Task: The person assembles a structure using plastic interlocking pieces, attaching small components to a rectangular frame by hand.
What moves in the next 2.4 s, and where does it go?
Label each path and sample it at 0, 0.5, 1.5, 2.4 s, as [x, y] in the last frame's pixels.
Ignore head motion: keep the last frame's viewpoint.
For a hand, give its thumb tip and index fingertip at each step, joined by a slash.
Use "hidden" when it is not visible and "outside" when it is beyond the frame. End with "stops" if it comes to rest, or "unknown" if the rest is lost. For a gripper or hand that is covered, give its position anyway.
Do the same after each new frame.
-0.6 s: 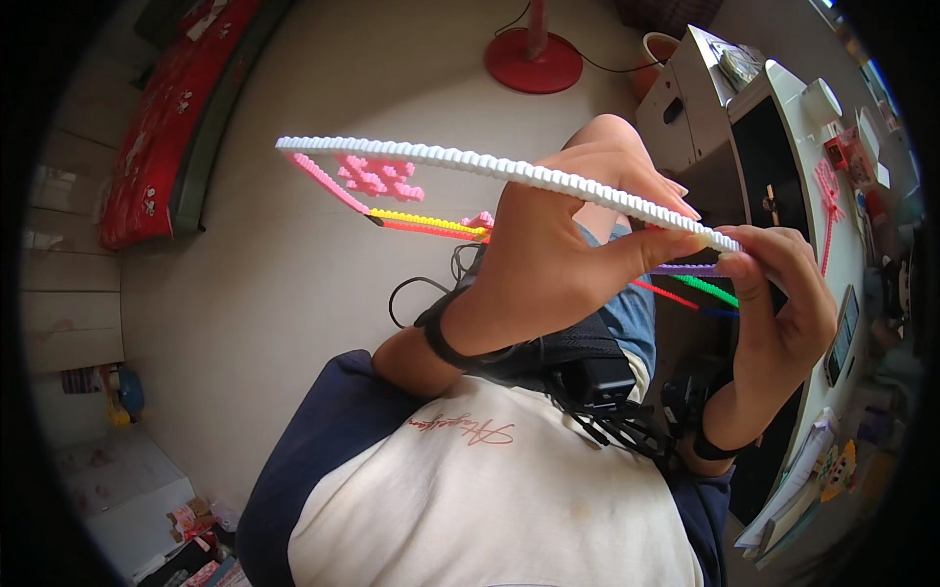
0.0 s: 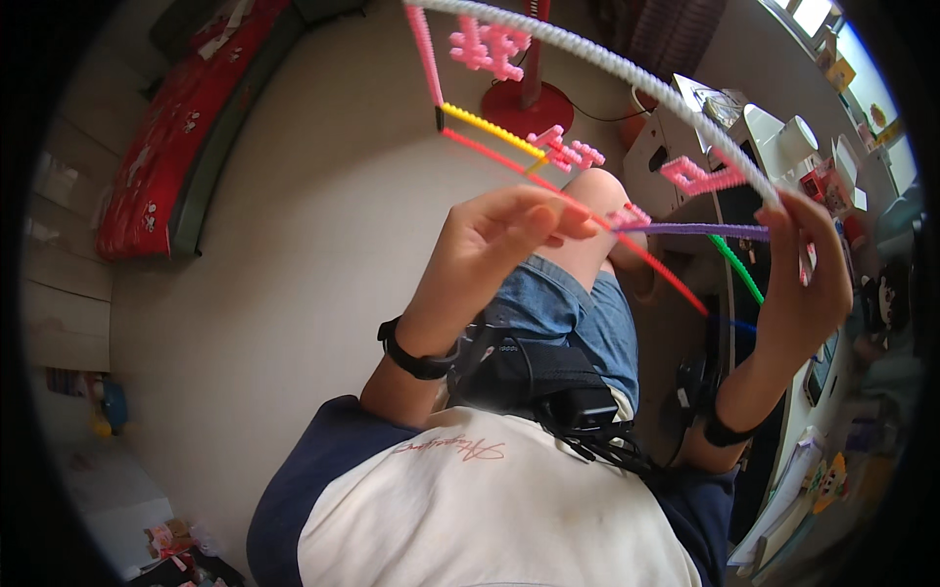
multicolored rectangular frame of interlocking plastic pieces: [602, 169] [545, 285] [576, 191] [604, 198]
left hand: [544, 208]/[580, 211] [394, 234]/[435, 235] [386, 172]/[406, 162] [441, 152]/[449, 146]
right hand: [768, 213]/[776, 199] [585, 405]/[582, 383] [789, 294]/[786, 280] [761, 300]/[760, 292]

